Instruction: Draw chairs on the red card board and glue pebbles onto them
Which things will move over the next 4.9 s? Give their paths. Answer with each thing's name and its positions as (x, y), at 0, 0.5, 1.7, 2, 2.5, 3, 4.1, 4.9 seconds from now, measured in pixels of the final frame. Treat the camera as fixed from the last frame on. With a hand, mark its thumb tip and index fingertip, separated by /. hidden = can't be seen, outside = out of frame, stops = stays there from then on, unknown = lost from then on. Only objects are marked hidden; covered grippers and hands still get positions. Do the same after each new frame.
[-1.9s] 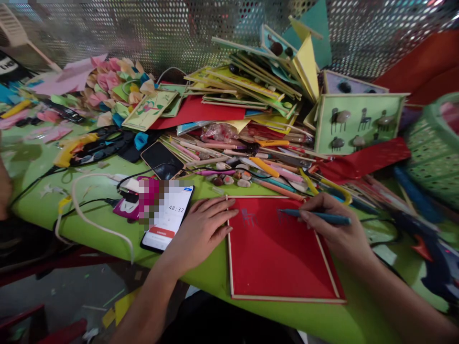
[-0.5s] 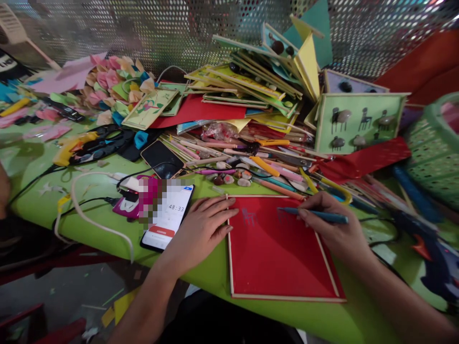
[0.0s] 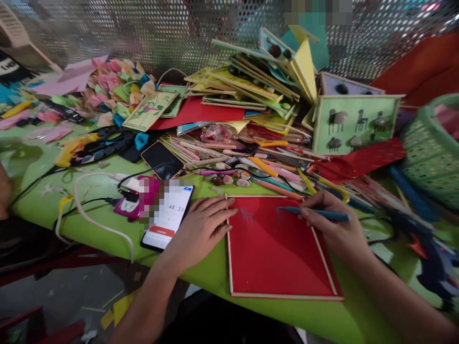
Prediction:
blue pen: (316, 213) (334, 210) (309, 201) (311, 200) (372, 204) (408, 211) (429, 284) (318, 254)
left hand: (228, 224)/(238, 212) (228, 225)/(239, 211) (227, 221)/(234, 208) (227, 218)/(233, 205) (230, 253)/(239, 243) (221, 246)/(227, 230) (235, 282)/(245, 264) (274, 301)/(275, 259)
right hand: (299, 207)/(306, 211) (313, 202)/(319, 202) (294, 204)/(290, 196) (297, 204)/(292, 197) (356, 199)/(337, 183) (404, 209)/(385, 181) (383, 262)/(402, 262) (307, 247)/(304, 241)

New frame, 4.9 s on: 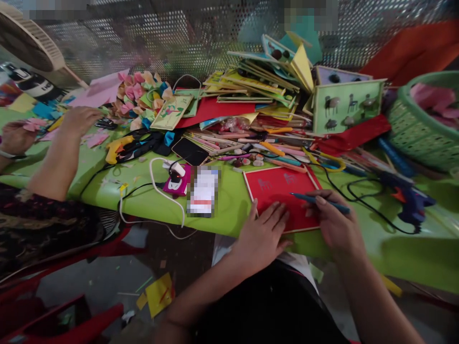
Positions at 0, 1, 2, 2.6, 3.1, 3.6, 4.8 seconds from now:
blue pen: (322, 202) (326, 204) (333, 204) (335, 201) (334, 201) (299, 204) (296, 205)
left hand: (292, 240)/(290, 214) (283, 166)/(286, 165) (267, 176)/(272, 169) (275, 244)/(283, 243) (265, 235)/(272, 231) stops
right hand: (313, 198)/(311, 196) (321, 199)/(313, 198) (332, 198)/(322, 197) (336, 196)/(328, 196) (331, 196)/(325, 196) (287, 203)/(291, 204) (283, 202)/(288, 208)

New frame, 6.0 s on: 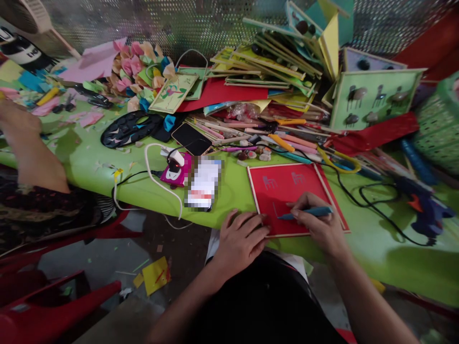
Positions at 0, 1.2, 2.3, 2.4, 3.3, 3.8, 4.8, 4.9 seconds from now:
blue pen: (306, 213) (308, 214) (314, 214) (315, 214) (316, 215) (317, 217) (321, 214) (316, 215)
right hand: (290, 210)/(297, 216) (290, 210)/(297, 213) (298, 206)/(305, 214) (298, 206)/(305, 214) (300, 208)/(305, 215) (300, 210)/(305, 216) (302, 207)/(308, 210) (297, 209)/(303, 212)

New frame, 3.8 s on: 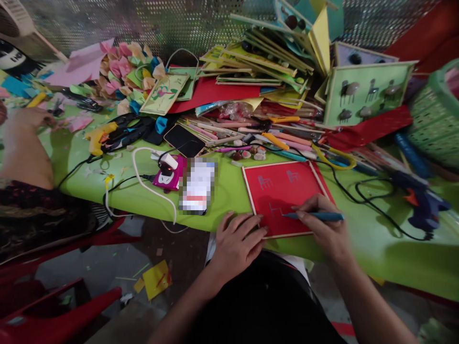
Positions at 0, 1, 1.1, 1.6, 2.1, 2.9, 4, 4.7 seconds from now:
blue pen: (313, 216) (317, 213) (313, 215) (309, 214) (311, 214) (315, 217) (313, 203) (305, 206)
right hand: (296, 210)/(302, 215) (298, 207)/(304, 209) (293, 209)/(300, 212) (291, 210)/(297, 214) (293, 208)/(299, 213) (296, 210)/(303, 216) (294, 201)/(295, 199) (286, 201)/(296, 205)

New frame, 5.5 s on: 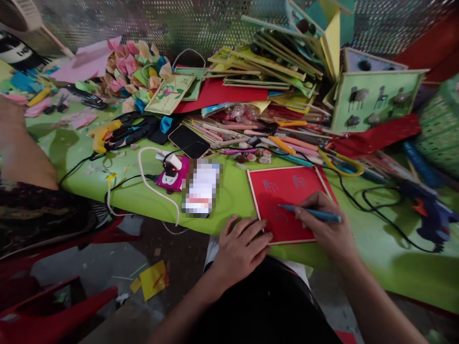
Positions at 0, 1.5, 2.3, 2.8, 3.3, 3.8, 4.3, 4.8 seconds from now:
blue pen: (311, 212) (315, 219) (319, 220) (317, 222) (317, 216) (315, 214) stops
right hand: (292, 207)/(300, 212) (297, 215)/(304, 219) (301, 215)/(308, 218) (297, 216)/(305, 220) (300, 209)/(308, 214) (295, 209)/(304, 214) stops

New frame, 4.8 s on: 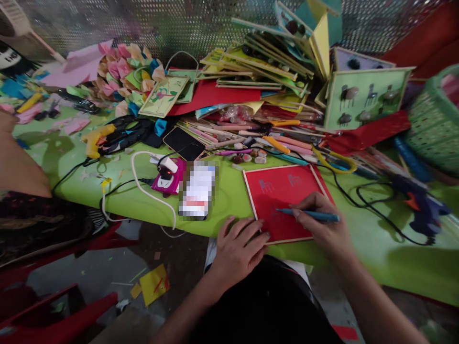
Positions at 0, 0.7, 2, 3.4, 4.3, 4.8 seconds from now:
blue pen: (309, 213) (311, 213) (318, 212) (320, 217) (327, 212) (323, 216)
right hand: (291, 209)/(299, 213) (293, 207)/(302, 213) (300, 205)/(307, 212) (303, 212)/(310, 216) (309, 206)/(316, 210) (305, 210)/(313, 214)

